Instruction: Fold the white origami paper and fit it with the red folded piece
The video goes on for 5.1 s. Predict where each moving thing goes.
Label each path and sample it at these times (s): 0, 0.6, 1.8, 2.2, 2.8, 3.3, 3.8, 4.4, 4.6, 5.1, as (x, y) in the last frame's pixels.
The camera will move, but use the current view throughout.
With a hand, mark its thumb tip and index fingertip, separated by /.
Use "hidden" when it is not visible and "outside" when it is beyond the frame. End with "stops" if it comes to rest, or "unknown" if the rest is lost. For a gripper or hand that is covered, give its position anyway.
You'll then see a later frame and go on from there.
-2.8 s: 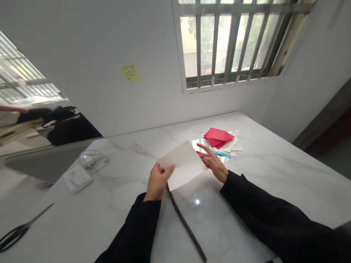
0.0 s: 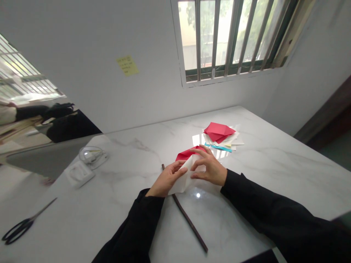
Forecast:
white origami paper: (183, 177) (185, 179) (188, 167) (186, 166) (189, 166) (192, 165) (191, 168) (190, 167) (190, 168) (185, 167)
left hand: (189, 168)/(192, 163) (191, 174)/(190, 163) (190, 168)/(189, 159) (188, 166)/(187, 158) (191, 167)/(190, 160) (190, 168)/(190, 160) (190, 165)/(189, 158) (192, 166)/(190, 158) (191, 166)/(190, 159) (186, 164)/(185, 159)
right hand: (191, 178)/(193, 172) (193, 175)/(189, 153) (188, 169)/(187, 165) (191, 168)/(191, 163) (189, 168)/(189, 168) (191, 166)/(190, 165) (191, 168)/(190, 166) (190, 169)/(188, 168) (189, 170)/(188, 169) (214, 144)/(213, 144)

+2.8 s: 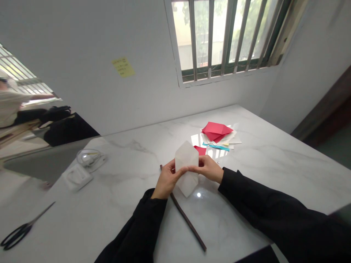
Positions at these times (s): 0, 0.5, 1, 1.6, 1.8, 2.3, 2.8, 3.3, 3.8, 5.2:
small metal paper fastener: hidden hidden hidden hidden hidden hidden hidden (203, 146) (197, 154) hidden
right hand: (186, 169)/(187, 169) (189, 167)/(188, 165) (188, 168)/(187, 167) (187, 170)/(186, 168) (186, 171)/(186, 170) (212, 143)/(211, 143) (209, 145)/(209, 146) (204, 146)/(208, 147) (198, 153)/(203, 154) (203, 153)/(202, 153)

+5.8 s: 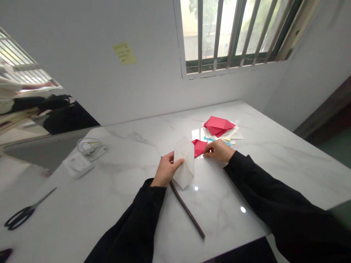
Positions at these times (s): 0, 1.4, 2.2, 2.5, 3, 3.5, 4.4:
white origami paper: (184, 161) (173, 155) (171, 154) (177, 159) (180, 161) (181, 162) (181, 158)
left hand: (186, 159)/(185, 154) (174, 153)/(173, 148) (173, 153)/(171, 148) (179, 155)/(177, 150) (184, 156)/(182, 150) stops
right hand: (206, 155)/(205, 156) (203, 153)/(201, 154) (191, 159)/(189, 162) (189, 154)/(190, 155) (185, 159)/(185, 158) stops

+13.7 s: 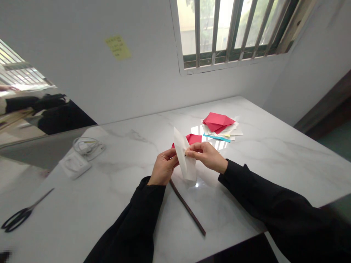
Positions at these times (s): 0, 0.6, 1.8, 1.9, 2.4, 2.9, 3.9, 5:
right hand: (185, 153)/(186, 156) (185, 153)/(185, 157) (185, 152)/(186, 155) (185, 152)/(186, 155) (186, 152)/(185, 153) (186, 153)/(185, 154) (186, 151)/(186, 152) (186, 149)/(190, 139)

